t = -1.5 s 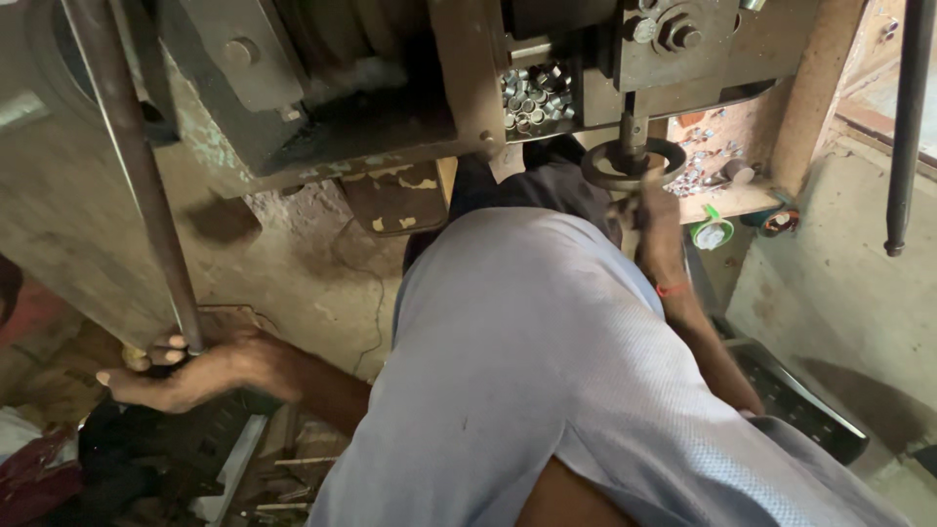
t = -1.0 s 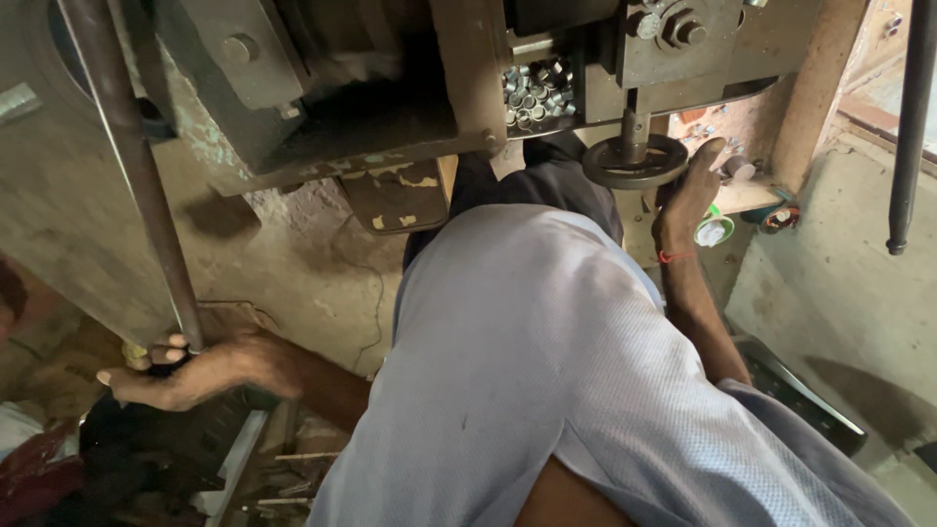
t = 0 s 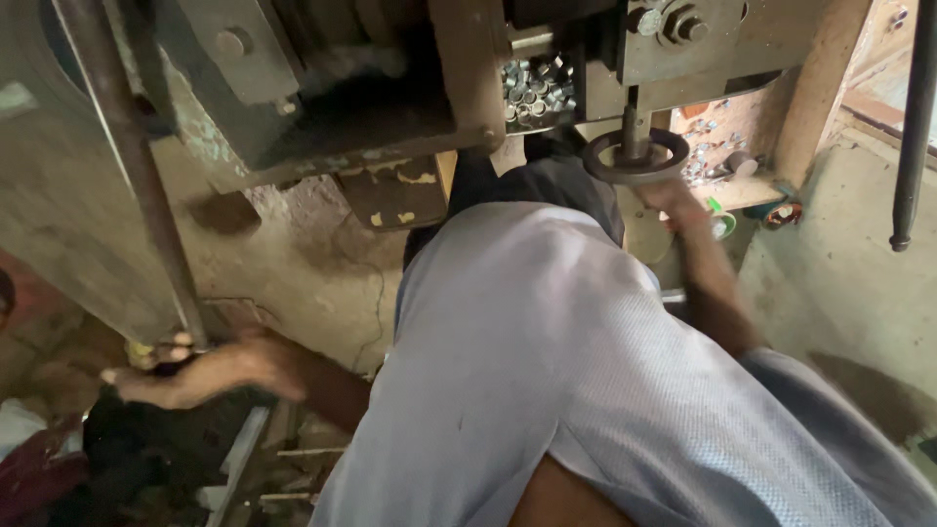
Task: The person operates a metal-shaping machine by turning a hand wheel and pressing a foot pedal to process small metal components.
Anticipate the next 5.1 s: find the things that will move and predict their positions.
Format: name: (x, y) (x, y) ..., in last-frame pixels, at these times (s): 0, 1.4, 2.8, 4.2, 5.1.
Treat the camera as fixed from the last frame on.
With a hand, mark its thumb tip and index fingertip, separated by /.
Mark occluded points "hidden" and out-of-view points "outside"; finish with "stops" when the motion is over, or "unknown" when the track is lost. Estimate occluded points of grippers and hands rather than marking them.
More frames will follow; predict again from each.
left hand: (118, 383)/(147, 353) (106, 385)/(144, 351) (99, 384)/(139, 355) (141, 378)/(158, 348) (103, 386)/(141, 353)
right hand: (613, 170)/(612, 161) (628, 176)/(607, 187) (611, 174)/(601, 207) (612, 168)/(603, 163) (707, 158)/(657, 154)

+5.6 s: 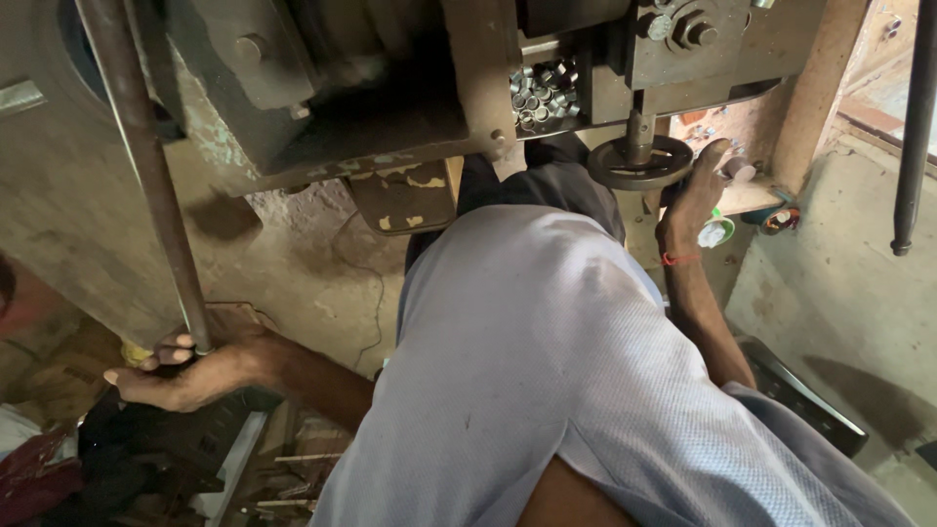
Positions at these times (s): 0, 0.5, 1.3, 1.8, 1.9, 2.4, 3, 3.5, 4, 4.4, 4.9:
long steel lever with black knob: (152, 176) (156, 181) (154, 183) (155, 181) (153, 183) (160, 184) (171, 186) (153, 179) (154, 178) (150, 179) (158, 184)
left hand: (112, 396)/(138, 351) (121, 382)/(147, 351) (118, 386)/(132, 348) (124, 395)/(147, 350) (126, 396)/(123, 356) (122, 377)/(142, 351) (144, 390)/(161, 345) (117, 392)/(141, 346) (143, 379)/(121, 361) (123, 396)/(152, 349) (113, 376)/(154, 357)
right hand: (730, 146)/(687, 177) (665, 176)/(651, 169) (645, 173)/(631, 171) (722, 160)/(667, 163) (723, 154)/(669, 162) (612, 177)/(609, 181) (606, 187)/(605, 176) (645, 177)/(637, 168) (721, 158)/(668, 159) (730, 150)/(684, 182) (666, 173)/(657, 163)

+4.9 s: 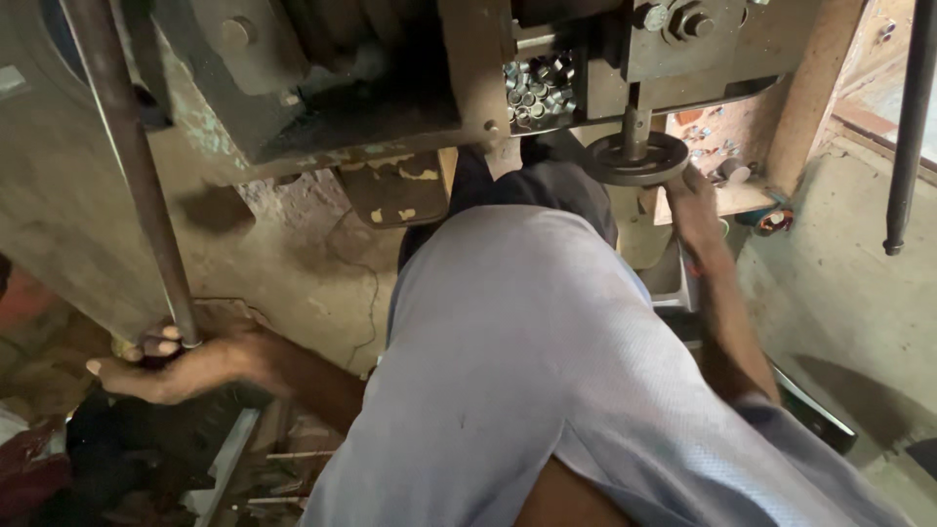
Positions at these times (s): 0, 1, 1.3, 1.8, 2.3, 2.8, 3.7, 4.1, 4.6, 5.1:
long steel lever with black knob: (141, 173) (139, 172) (137, 171) (141, 172) (142, 176) (139, 178) (141, 170) (146, 179) (165, 179) (146, 175)
left hand: (93, 370)/(136, 351) (103, 386)/(123, 341) (97, 381)/(135, 345) (109, 388)/(118, 343) (101, 374)/(123, 338) (103, 381)/(121, 341) (116, 384)/(135, 345) (105, 383)/(141, 349) (133, 391)/(155, 355) (117, 371)/(117, 344)
right hand: (660, 168)/(651, 158) (605, 171)/(595, 188) (716, 156)/(660, 157) (700, 156)/(653, 157) (636, 190)/(620, 198) (597, 185)/(596, 183) (721, 134)/(660, 144) (584, 172)/(596, 172) (606, 180)/(598, 173) (640, 172)/(627, 152)

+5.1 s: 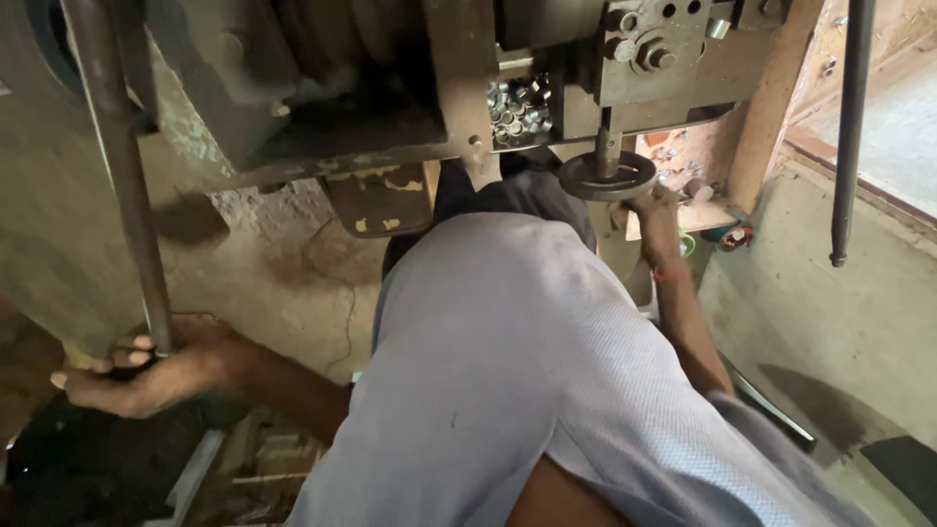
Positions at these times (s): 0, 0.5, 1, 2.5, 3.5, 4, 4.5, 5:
long steel lever with black knob: (127, 179) (129, 181) (130, 179) (129, 179) (126, 184) (147, 187) (128, 186) (127, 184)
left hand: (87, 378)/(86, 350) (95, 403)/(111, 356) (97, 360)/(108, 354) (104, 363)/(110, 351) (84, 391)/(115, 354) (109, 402)/(118, 371) (84, 385)/(105, 355) (77, 403)/(113, 357)
right hand: (612, 190)/(600, 172) (672, 179)/(628, 176) (682, 178)/(630, 190) (580, 199)/(577, 210) (554, 191)/(562, 183) (586, 200)/(582, 184) (614, 187)/(604, 177) (680, 179)/(627, 178)

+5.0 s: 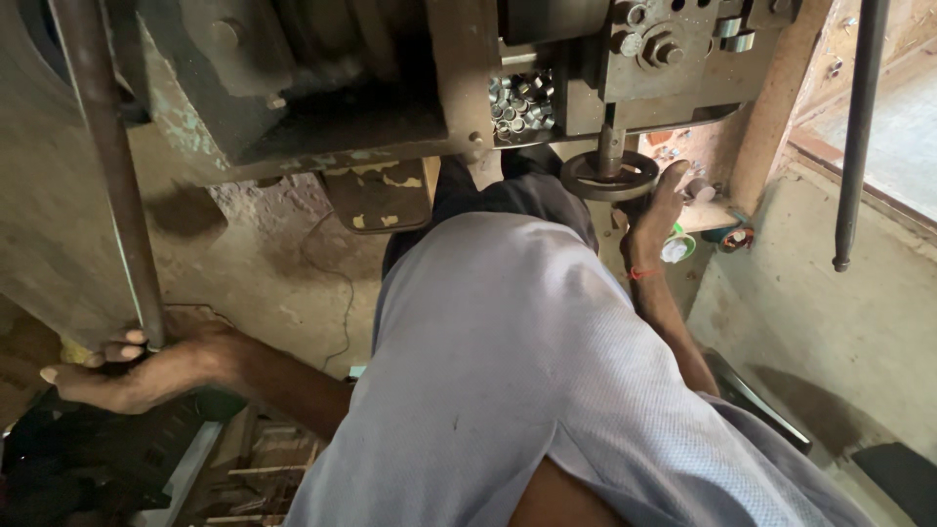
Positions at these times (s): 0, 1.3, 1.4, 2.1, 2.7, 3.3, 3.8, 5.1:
long steel lever with black knob: (119, 176) (114, 181) (114, 181) (113, 175) (114, 183) (142, 180) (113, 177) (117, 181)
left hand: (69, 399)/(106, 352) (107, 388)/(93, 361) (50, 394)/(90, 360) (74, 398)/(61, 348) (67, 397)/(107, 352) (124, 368)/(126, 344) (74, 401)/(96, 351) (83, 402)/(54, 370)
right hand: (686, 175)/(631, 173) (567, 186)/(573, 180) (567, 199)/(571, 198) (691, 169)/(635, 172) (569, 183)/(569, 183) (589, 180)/(574, 167) (608, 176)/(613, 160) (623, 193)/(605, 185)

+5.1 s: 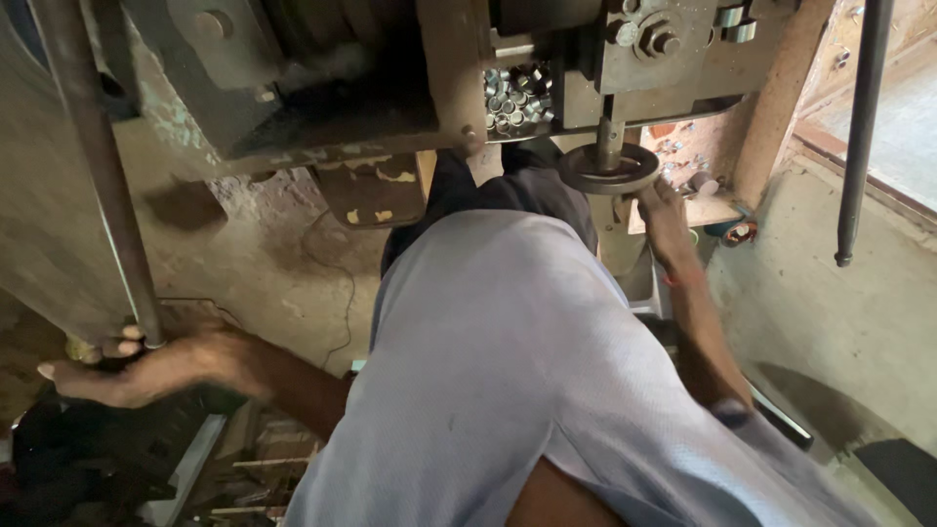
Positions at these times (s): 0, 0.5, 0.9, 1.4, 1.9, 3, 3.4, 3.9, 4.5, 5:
left hand: (76, 398)/(47, 365) (53, 390)/(93, 350) (80, 394)/(68, 350) (68, 390)/(101, 350) (68, 391)/(82, 344) (58, 394)/(104, 347) (68, 394)/(92, 345) (66, 394)/(95, 349) (66, 379)/(99, 345) (53, 384)/(87, 336)
right hand: (622, 187)/(604, 179) (580, 185)/(579, 176) (587, 175)/(585, 162) (685, 155)/(630, 157) (569, 183)/(566, 181) (595, 173)/(602, 151) (687, 159)/(632, 163) (685, 163)/(638, 188) (580, 215)/(568, 217) (588, 197)/(581, 185)

